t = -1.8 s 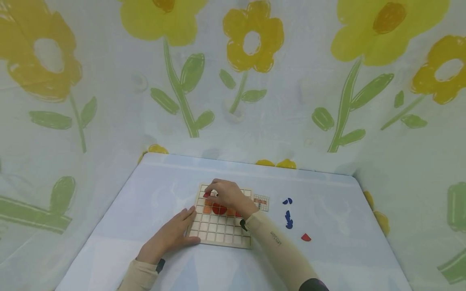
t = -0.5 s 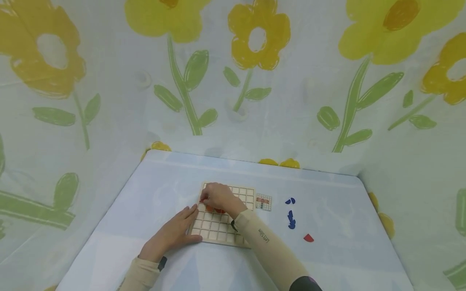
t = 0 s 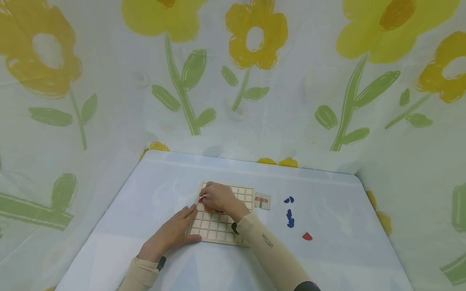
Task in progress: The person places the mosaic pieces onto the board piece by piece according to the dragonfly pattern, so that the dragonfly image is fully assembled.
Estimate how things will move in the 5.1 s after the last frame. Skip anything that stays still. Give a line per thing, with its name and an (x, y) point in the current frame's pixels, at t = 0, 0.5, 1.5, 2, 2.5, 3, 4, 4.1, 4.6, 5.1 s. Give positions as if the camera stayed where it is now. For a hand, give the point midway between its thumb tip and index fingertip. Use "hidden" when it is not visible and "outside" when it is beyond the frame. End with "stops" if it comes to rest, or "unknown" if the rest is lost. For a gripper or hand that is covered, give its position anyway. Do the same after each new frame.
red quarter-circle mosaic piece: (307, 236) (307, 236) (308, 237) (308, 237) (308, 235) (307, 235) (305, 238) (304, 238) (299, 233) (279, 218)
right hand: (199, 200) (214, 195) (294, 225) (305, 240) (305, 239) (304, 236) (304, 241) (304, 241) (298, 236) (278, 222)

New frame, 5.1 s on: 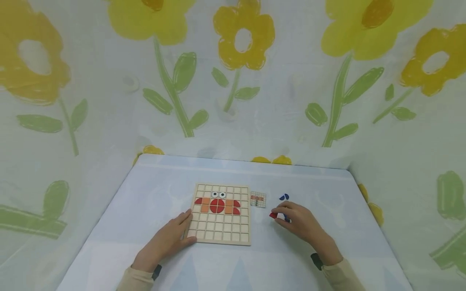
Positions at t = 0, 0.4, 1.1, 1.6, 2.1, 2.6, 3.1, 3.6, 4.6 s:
red quarter-circle mosaic piece: (274, 215) (255, 207) (216, 196) (205, 193) (202, 200) (198, 207) stops
right hand: (273, 219) (254, 210) (214, 199) (203, 195) (198, 204) (195, 209) (194, 212) (194, 212) (197, 206)

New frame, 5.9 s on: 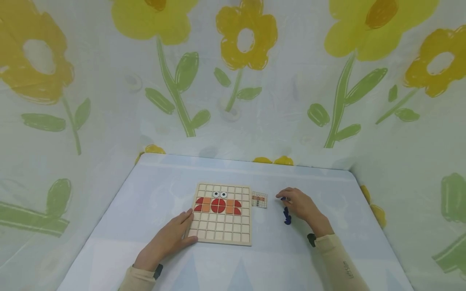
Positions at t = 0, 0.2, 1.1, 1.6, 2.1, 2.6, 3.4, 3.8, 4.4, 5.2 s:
blue semicircle mosaic piece: (282, 199) (283, 199) (281, 201) (280, 201) (275, 198) (258, 200) (220, 210) (215, 215) stops
right hand: (279, 202) (282, 202) (281, 204) (279, 205) (274, 201) (259, 202) (219, 214) (211, 218) stops

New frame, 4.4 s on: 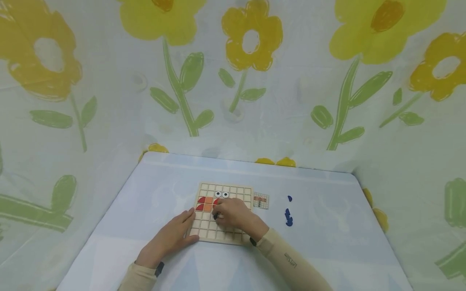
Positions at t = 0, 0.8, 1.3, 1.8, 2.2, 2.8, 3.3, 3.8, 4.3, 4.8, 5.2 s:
right hand: (212, 219) (212, 221) (212, 221) (214, 221) (222, 216) (258, 202) (285, 202) (294, 202) (290, 200) stops

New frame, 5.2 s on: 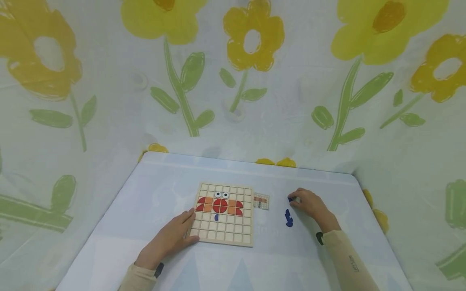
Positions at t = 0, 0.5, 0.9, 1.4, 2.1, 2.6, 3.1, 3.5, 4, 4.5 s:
blue semicircle mosaic piece: (291, 199) (292, 200) (292, 198) (285, 197) (261, 199) (248, 202) (233, 209) (223, 215) stops
right hand: (290, 203) (290, 204) (290, 202) (282, 201) (258, 202) (244, 205) (228, 212) (218, 219) stops

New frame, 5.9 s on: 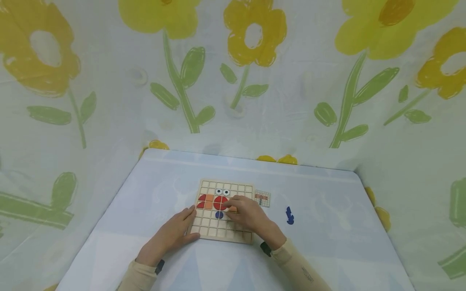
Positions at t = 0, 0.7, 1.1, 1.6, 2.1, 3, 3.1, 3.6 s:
blue semicircle mosaic piece: (288, 209) (288, 209) (288, 209) (288, 209) (289, 210) (288, 206) (288, 205) (276, 203)
right hand: (224, 211) (274, 203) (288, 207) (289, 210) (289, 212) (288, 208) (287, 207) (275, 205)

